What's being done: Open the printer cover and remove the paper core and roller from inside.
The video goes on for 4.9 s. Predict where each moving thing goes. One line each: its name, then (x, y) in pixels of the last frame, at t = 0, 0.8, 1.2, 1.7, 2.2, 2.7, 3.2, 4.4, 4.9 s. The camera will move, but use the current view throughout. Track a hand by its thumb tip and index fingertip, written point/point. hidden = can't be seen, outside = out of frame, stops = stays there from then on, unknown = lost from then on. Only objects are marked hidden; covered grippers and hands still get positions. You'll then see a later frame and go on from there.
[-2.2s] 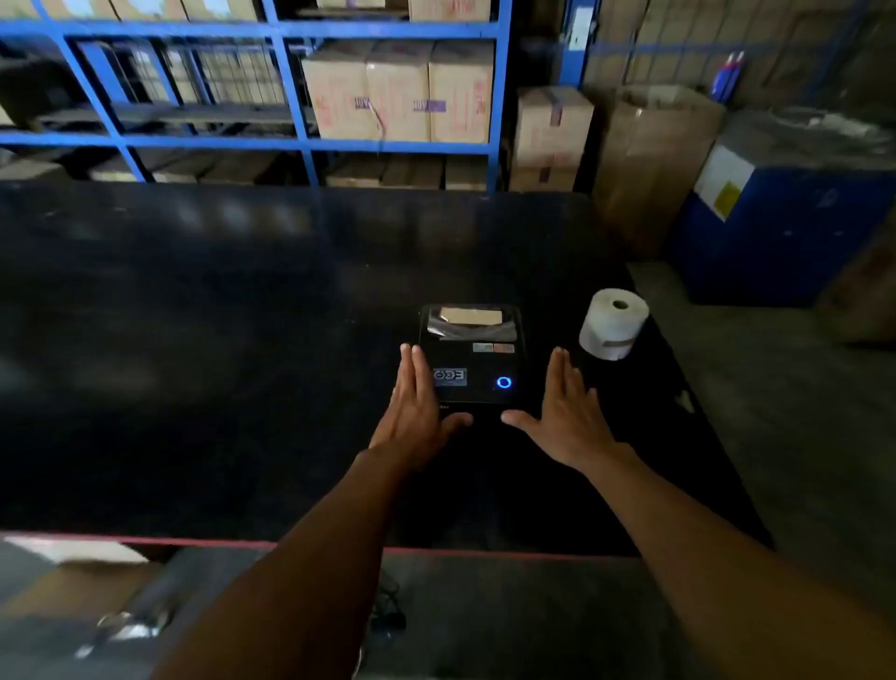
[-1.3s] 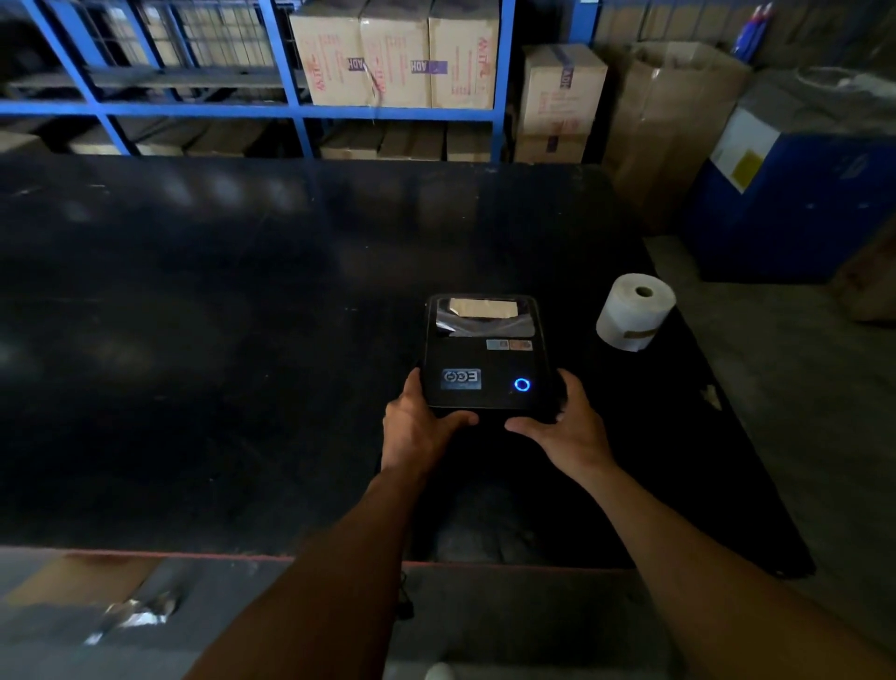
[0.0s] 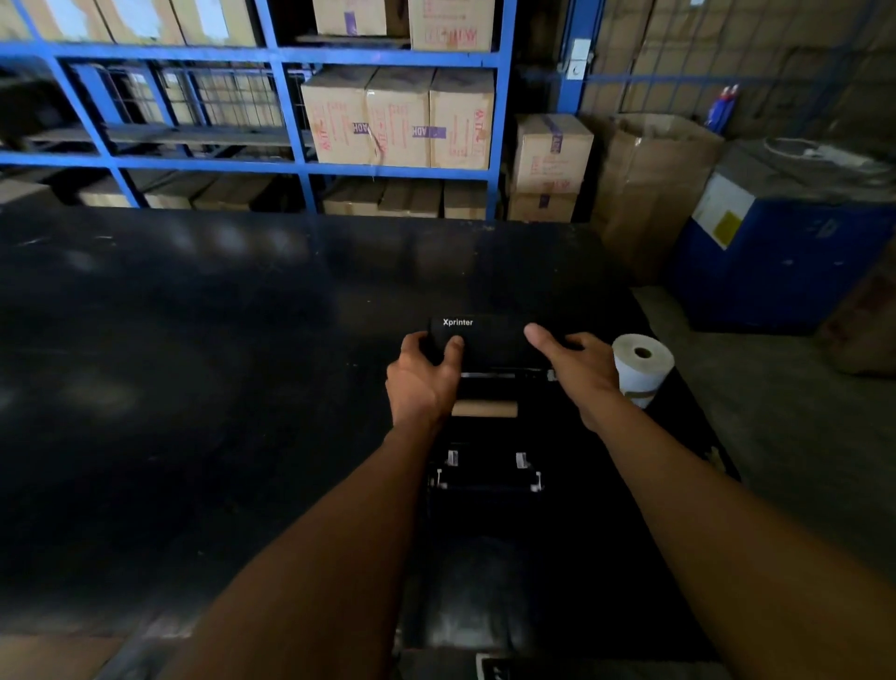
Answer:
black label printer cover: (490, 346) (492, 316) stops
brown cardboard paper core: (484, 409) (484, 409) (484, 409) (485, 408) (486, 385) (514, 395) (615, 456) (653, 464) (680, 449)
black roller spindle: hidden hidden hidden (486, 406) (486, 384) (514, 397) (615, 457) (651, 463) (671, 451)
black roller end plate: hidden hidden (524, 406) (524, 403) (524, 379) (553, 412) (655, 468) hidden hidden
black roller end plate: hidden hidden (448, 407) (447, 404) (444, 380) hidden hidden hidden hidden
left hand: (455, 334)/(430, 337) (433, 294)/(452, 305) (435, 376)/(438, 363) (449, 420)/(448, 394) (451, 381)/(443, 371) (488, 379)/(486, 393) (610, 445)/(602, 451) (641, 455)/(629, 462) (655, 437)/(647, 454)
right hand: (525, 327)/(547, 343) (558, 281)/(546, 303) (550, 363)/(538, 369) (519, 421)/(522, 390) (515, 394)/(514, 385) (546, 385)/(538, 387) (649, 448)/(638, 454) (693, 474)/(696, 480) (689, 450)/(685, 447)

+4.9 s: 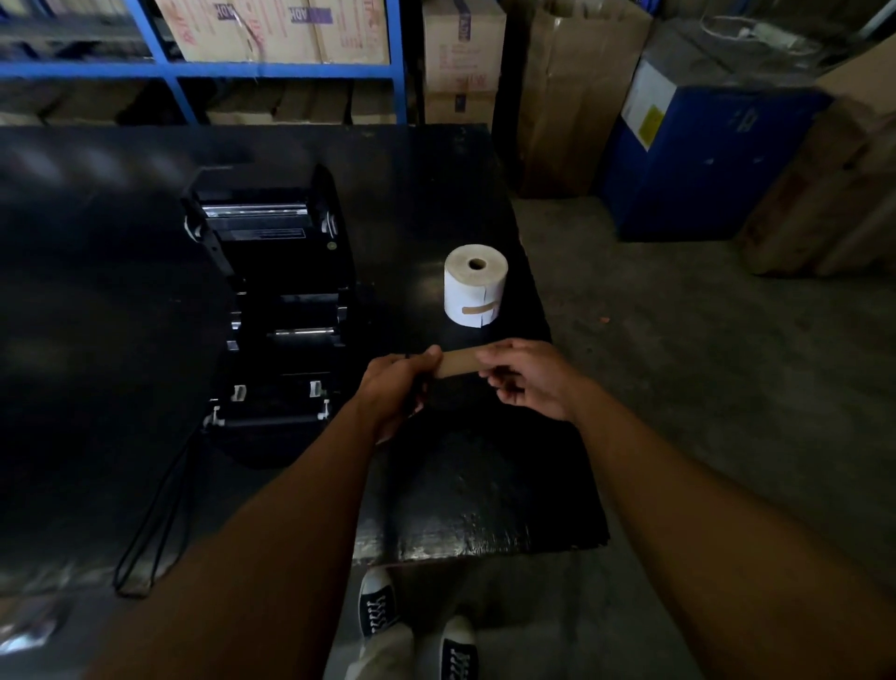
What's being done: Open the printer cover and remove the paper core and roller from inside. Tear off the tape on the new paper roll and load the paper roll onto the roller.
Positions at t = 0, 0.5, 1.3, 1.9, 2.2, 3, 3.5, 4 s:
brown cardboard paper core: (459, 362) (519, 341) (471, 434) stops
black roller spindle: (445, 365) (440, 359) (420, 364) (444, 352) (469, 323) (501, 440) (500, 447) (497, 448)
black roller end plate: hidden hidden hidden hidden hidden (421, 426) (432, 458) hidden
left hand: (441, 351)/(431, 370) (407, 346)/(409, 359) (390, 349)/(390, 365) (409, 340)/(414, 361) (419, 315)/(434, 340) (424, 428)/(413, 421) (431, 439)/(402, 434) (419, 362)/(414, 360)
right hand: (474, 361)/(476, 359) (540, 329)/(538, 327) (455, 415)/(476, 401) (455, 348)/(459, 348) (484, 315)/(486, 310) (487, 413)/(500, 410) (485, 418)/(502, 419) (514, 369)/(522, 369)

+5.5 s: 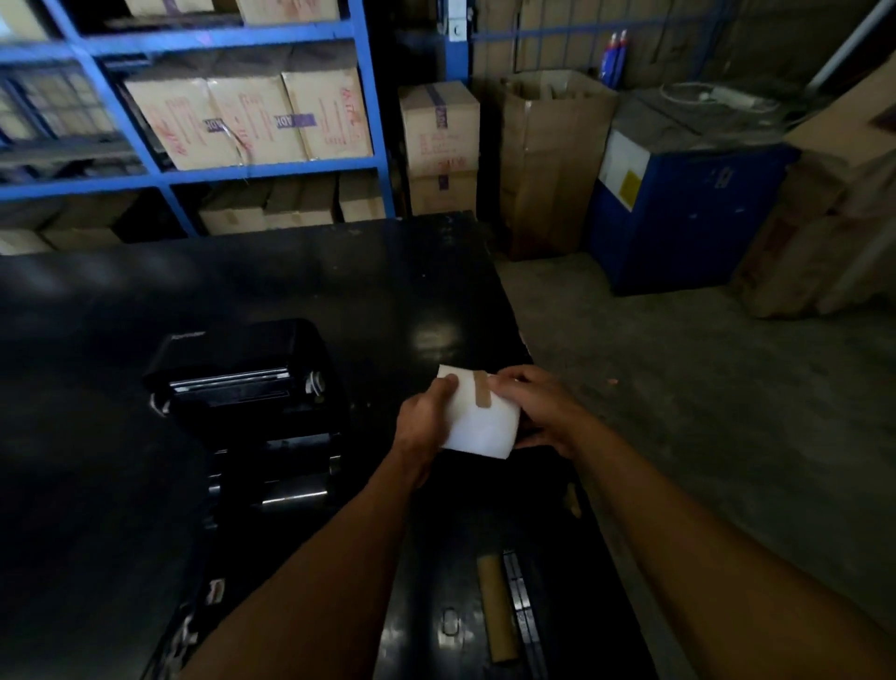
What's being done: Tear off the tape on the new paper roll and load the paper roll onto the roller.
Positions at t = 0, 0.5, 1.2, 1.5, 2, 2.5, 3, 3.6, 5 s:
black roller spindle: (524, 614) (524, 614) (524, 614) (524, 614) (524, 614) (524, 614) (524, 614) (530, 613) (528, 428)
white paper roll: (477, 412) (449, 496) (399, 503) (410, 481) (429, 433) (443, 433) (448, 446) (445, 511) (420, 469)
brown tape strip: (482, 390) (452, 482) (374, 510) (427, 455) (493, 445) (496, 472) (499, 472) (499, 483) (499, 483)
left hand: (455, 382)/(458, 399) (407, 449)/(417, 483) (349, 451)/(363, 481) (362, 434)/(376, 466) (383, 401)/(386, 435) (401, 403)/(405, 432) (407, 414)/(409, 445) (396, 471)/(398, 509) (363, 434)/(366, 463)
right hand: (487, 379)/(492, 376) (446, 451)/(442, 451) (388, 484)/(373, 499) (438, 427)/(429, 438) (495, 450)/(489, 424) (504, 477)/(493, 468) (510, 490)/(518, 472) (516, 590)/(527, 562) (541, 437)/(571, 400)

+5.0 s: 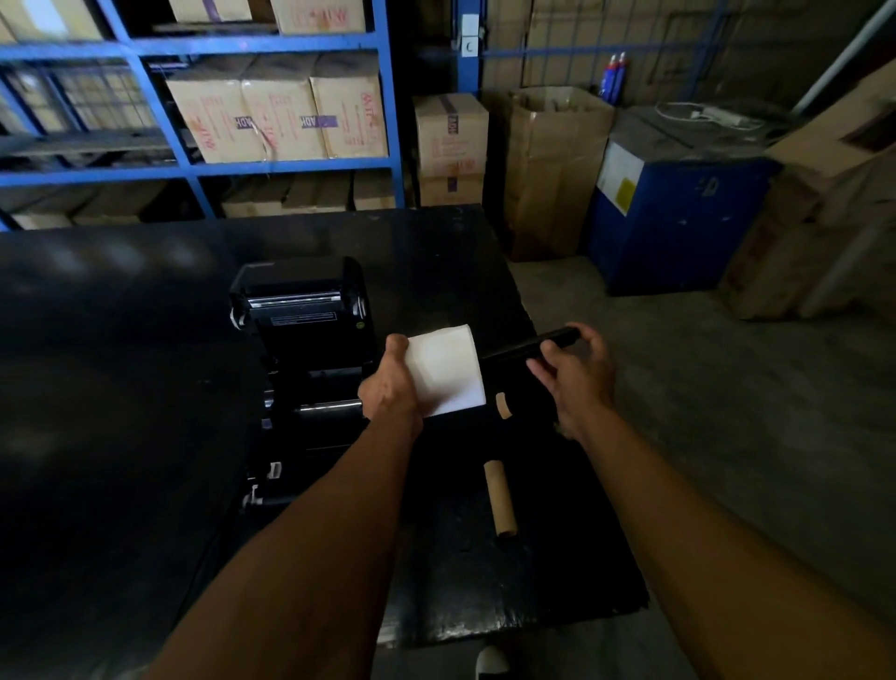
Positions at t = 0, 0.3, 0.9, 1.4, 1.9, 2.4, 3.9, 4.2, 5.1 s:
black roller spindle: (529, 346) (528, 345) (495, 356) (496, 369) (497, 378) (496, 372) hidden hidden (459, 386)
white paper roll: (444, 370) (442, 368) (450, 369) (450, 373) (455, 381) (453, 375) (459, 376) (471, 378) (509, 381)
black roller end plate: hidden hidden hidden hidden hidden (510, 363) (498, 379) hidden hidden
left hand: (404, 332)/(400, 367) (401, 330)/(398, 365) (412, 331)/(409, 364) (412, 334)/(407, 368) (423, 345)/(414, 377) (422, 338)/(416, 370) (428, 334)/(422, 366) (436, 334)/(427, 373) (461, 515)/(435, 485)
right hand: (540, 347)/(564, 321) (538, 345)/(562, 321) (491, 366)/(491, 350) (506, 359)/(503, 362) (533, 498)/(549, 472) (510, 396)/(513, 362) (501, 379)/(498, 371) (494, 344)/(496, 370) (528, 352)/(535, 364)

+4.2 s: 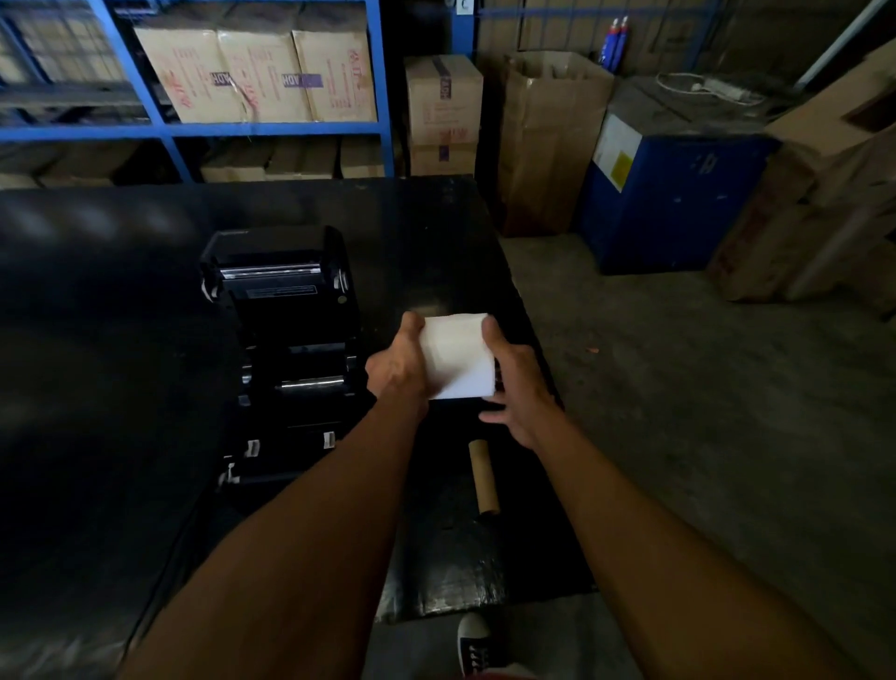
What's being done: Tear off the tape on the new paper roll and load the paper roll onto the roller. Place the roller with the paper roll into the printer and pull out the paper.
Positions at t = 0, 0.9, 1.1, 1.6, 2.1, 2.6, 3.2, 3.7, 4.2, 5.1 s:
black roller spindle: hidden (445, 363) (448, 366) (428, 351) hidden hidden hidden hidden hidden hidden
white paper roll: (456, 356) (496, 359) (499, 362) (478, 344) (481, 338) (479, 336) (479, 337) (424, 338) (284, 369) (282, 364)
black roller end plate: hidden hidden hidden (413, 337) (426, 341) (434, 338) hidden hidden hidden hidden
left hand: (421, 310)/(412, 350) (444, 493)/(419, 463) (437, 490)/(416, 476) (414, 358)/(423, 353) (422, 349)/(423, 342) (431, 336)/(436, 335) (458, 313)/(451, 334) (401, 314)/(387, 331) (257, 336)/(251, 357) (264, 343)/(251, 356)
right hand: (481, 321)/(483, 348) (517, 330)/(523, 343) (518, 333)/(524, 345) (494, 311)/(498, 331) (494, 307)/(498, 326) (493, 305)/(498, 324) (496, 306)/(502, 326) (450, 322)/(456, 330) (307, 342)/(313, 368) (297, 335)/(312, 360)

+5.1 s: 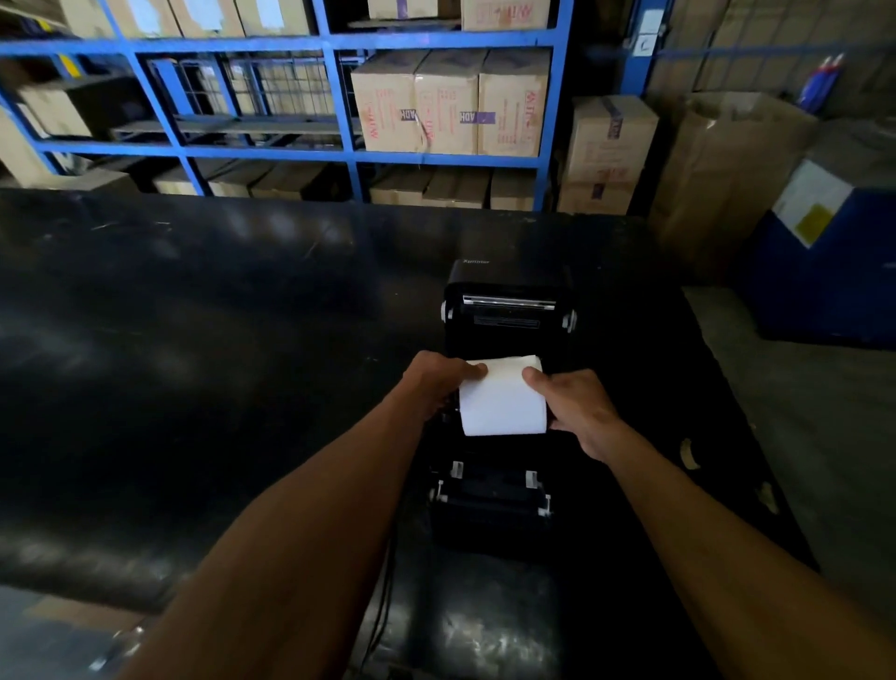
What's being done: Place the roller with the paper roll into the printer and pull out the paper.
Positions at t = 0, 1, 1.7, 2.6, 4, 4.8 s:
white paper roll: (501, 395) (499, 410) (498, 408) (500, 414) stops
left hand: (491, 372)/(467, 381) (489, 388)/(462, 393) (487, 389)/(457, 395) (489, 392)/(454, 392) (482, 423)/(492, 390) (476, 482)/(464, 475)
right hand: (523, 370)/(530, 396) (519, 395)/(522, 417) (521, 396)/(520, 411) (521, 400)/(530, 423) (513, 429)/(520, 412) (513, 493)/(513, 467)

